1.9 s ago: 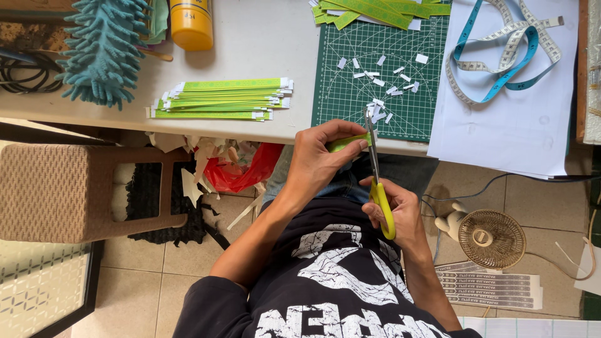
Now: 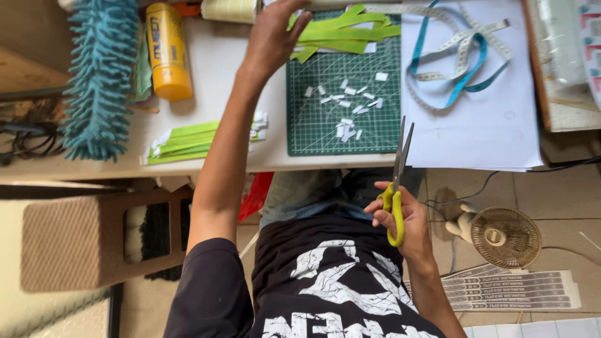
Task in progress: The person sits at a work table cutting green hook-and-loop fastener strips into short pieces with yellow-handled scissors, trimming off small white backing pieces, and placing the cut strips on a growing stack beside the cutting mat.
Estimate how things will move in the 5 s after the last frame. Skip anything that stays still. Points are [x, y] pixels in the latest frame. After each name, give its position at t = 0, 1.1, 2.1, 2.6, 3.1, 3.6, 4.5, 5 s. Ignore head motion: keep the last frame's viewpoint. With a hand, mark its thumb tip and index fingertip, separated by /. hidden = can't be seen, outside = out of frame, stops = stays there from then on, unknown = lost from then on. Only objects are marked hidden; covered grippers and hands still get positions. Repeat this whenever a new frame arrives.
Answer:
yellow-handled scissors: [396, 186] [361, 192] [363, 191] [354, 198] stops
green fastener strip: [199, 129] [204, 133] [211, 117] [289, 157] [303, 171] stops
right hand: [374, 213]/[376, 185] [347, 219]/[345, 193] [349, 216]/[348, 192] [347, 230]/[339, 195] [344, 225]/[339, 193] [343, 225]/[340, 193] [342, 224]/[342, 200] [343, 222]/[344, 201]

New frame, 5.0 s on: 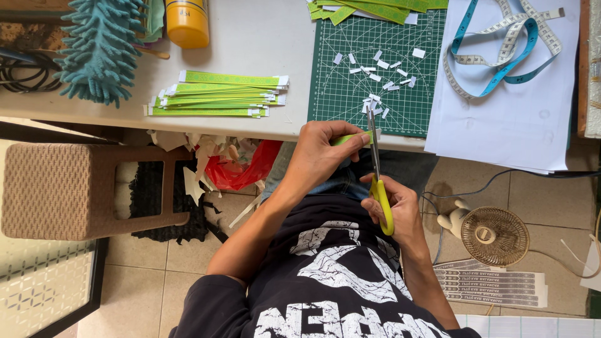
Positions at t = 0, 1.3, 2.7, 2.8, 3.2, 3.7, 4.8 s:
yellow-handled scissors: [377, 175] [408, 177] [376, 178] [375, 178] [376, 177] [377, 177] [374, 173]
green fastener strip: [346, 139] [356, 150] [349, 146] [348, 146] [348, 145] [350, 144] [354, 139]
left hand: [366, 137]/[368, 138] [340, 131]/[345, 126] [366, 139]/[360, 145] [365, 140]/[360, 145] [367, 141]/[366, 142] [367, 139]/[366, 141] [362, 133]/[357, 147]
right hand: [360, 203]/[362, 181] [384, 194]/[394, 165] [363, 211]/[359, 177] [363, 209]/[359, 178] [362, 208]/[361, 181] [361, 208]/[363, 182] [360, 201]/[360, 184]

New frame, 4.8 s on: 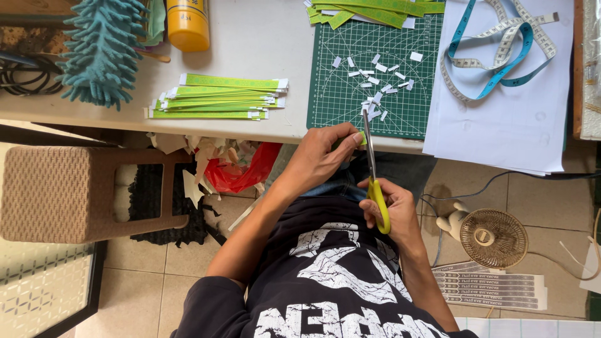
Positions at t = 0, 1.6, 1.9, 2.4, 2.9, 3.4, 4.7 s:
yellow-handled scissors: [373, 175] [413, 174] [384, 173] [384, 175] [382, 175] [381, 174] [377, 182]
green fastener strip: [353, 141] outside hidden hidden hidden hidden hidden
green fastener strip: [234, 83] [234, 83] [234, 83] [244, 85] [243, 84] [245, 83] [346, 132]
left hand: [361, 135]/[356, 148] outside [262, 72]/[261, 63] [262, 88]/[257, 81] [264, 89]/[260, 81] [266, 76]/[267, 74] [364, 132]/[366, 116]
right hand: [359, 202]/[359, 186] [391, 197]/[394, 172] [367, 200]/[367, 173] [367, 201]/[367, 176] [364, 200]/[365, 175] [364, 200]/[365, 175] [368, 215]/[359, 178]

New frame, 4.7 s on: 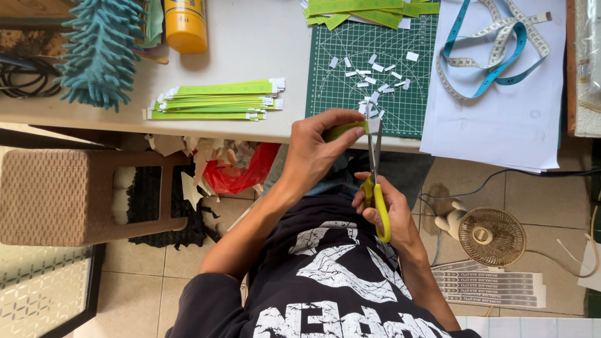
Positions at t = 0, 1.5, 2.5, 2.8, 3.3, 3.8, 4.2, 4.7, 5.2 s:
yellow-handled scissors: [375, 180] [376, 178] [374, 177] [374, 177] [376, 176] [417, 166] [444, 171] [378, 181] [370, 182]
green fastener strip: [344, 130] [350, 146] [347, 144] [346, 144] [344, 144] [367, 185] [363, 165] [337, 137] [348, 144]
left hand: [361, 130]/[363, 114] [367, 147]/[367, 135] [365, 145]/[365, 133] [363, 144]/[364, 132] [361, 144]/[363, 134] [378, 191]/[383, 175] [338, 148]/[338, 144] [346, 130]/[349, 137] [361, 141]/[352, 145]
right hand: [367, 213]/[357, 177] [362, 206]/[358, 177] [358, 206]/[359, 183] [358, 206]/[358, 183] [361, 199]/[361, 182] [387, 190]/[396, 165] [404, 191]/[417, 165] [369, 216]/[361, 183] [363, 217]/[354, 182]

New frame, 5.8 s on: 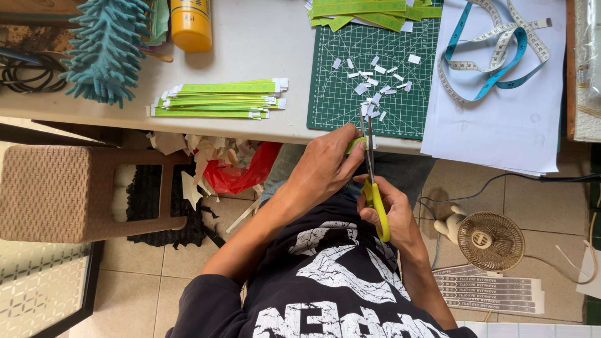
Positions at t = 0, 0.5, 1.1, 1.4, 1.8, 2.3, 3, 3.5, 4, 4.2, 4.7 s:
yellow-handled scissors: [372, 179] [373, 179] [375, 180] [375, 180] [375, 180] [374, 180] [387, 176] [427, 173] [430, 171] [425, 180] [385, 174]
green fastener strip: [354, 144] [355, 144] [352, 146] [351, 145] [350, 146] [349, 144] [351, 149] [391, 189] outside outside hidden
left hand: [363, 144]/[353, 145] [365, 144]/[356, 145] [368, 145]/[361, 147] [367, 145]/[363, 146] [366, 143]/[365, 148] [363, 141]/[361, 150] [350, 144]/[346, 151] [386, 190]/[378, 185] outside outside [264, 78]/[262, 70]
right hand: [362, 213]/[356, 180] [364, 210]/[356, 181] [362, 211]/[359, 185] [362, 211]/[359, 187] [362, 212]/[360, 187] [360, 211]/[361, 187] [372, 202]/[368, 175] [396, 194]/[407, 169] [404, 195]/[410, 169] [404, 204]/[408, 177] [371, 202]/[369, 174]

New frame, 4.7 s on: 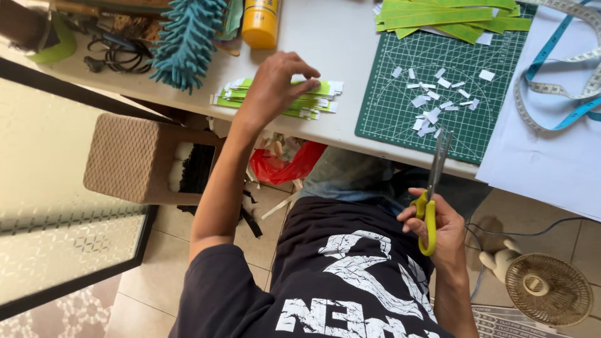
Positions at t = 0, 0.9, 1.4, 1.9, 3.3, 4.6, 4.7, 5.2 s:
yellow-handled scissors: [430, 195] [415, 191] [414, 191] [413, 190] [415, 187] [517, 196] [516, 197] [430, 193]
green fastener strip: [305, 86] [383, 123] [385, 141] [383, 147] [383, 145] [413, 187] [412, 181] [395, 131]
left hand: [320, 81]/[319, 73] [403, 124]/[402, 122] [407, 145]/[411, 133] [404, 147]/[408, 137] [405, 147]/[409, 137] [390, 181]/[389, 174] [384, 168]/[384, 164] [394, 135]/[404, 135]
right hand: [409, 221]/[412, 191] [398, 223]/[397, 185] [397, 220]/[397, 187] [394, 218]/[397, 186] [393, 215]/[398, 192] [463, 211]/[487, 186] [462, 212]/[487, 188] [410, 224]/[413, 188]

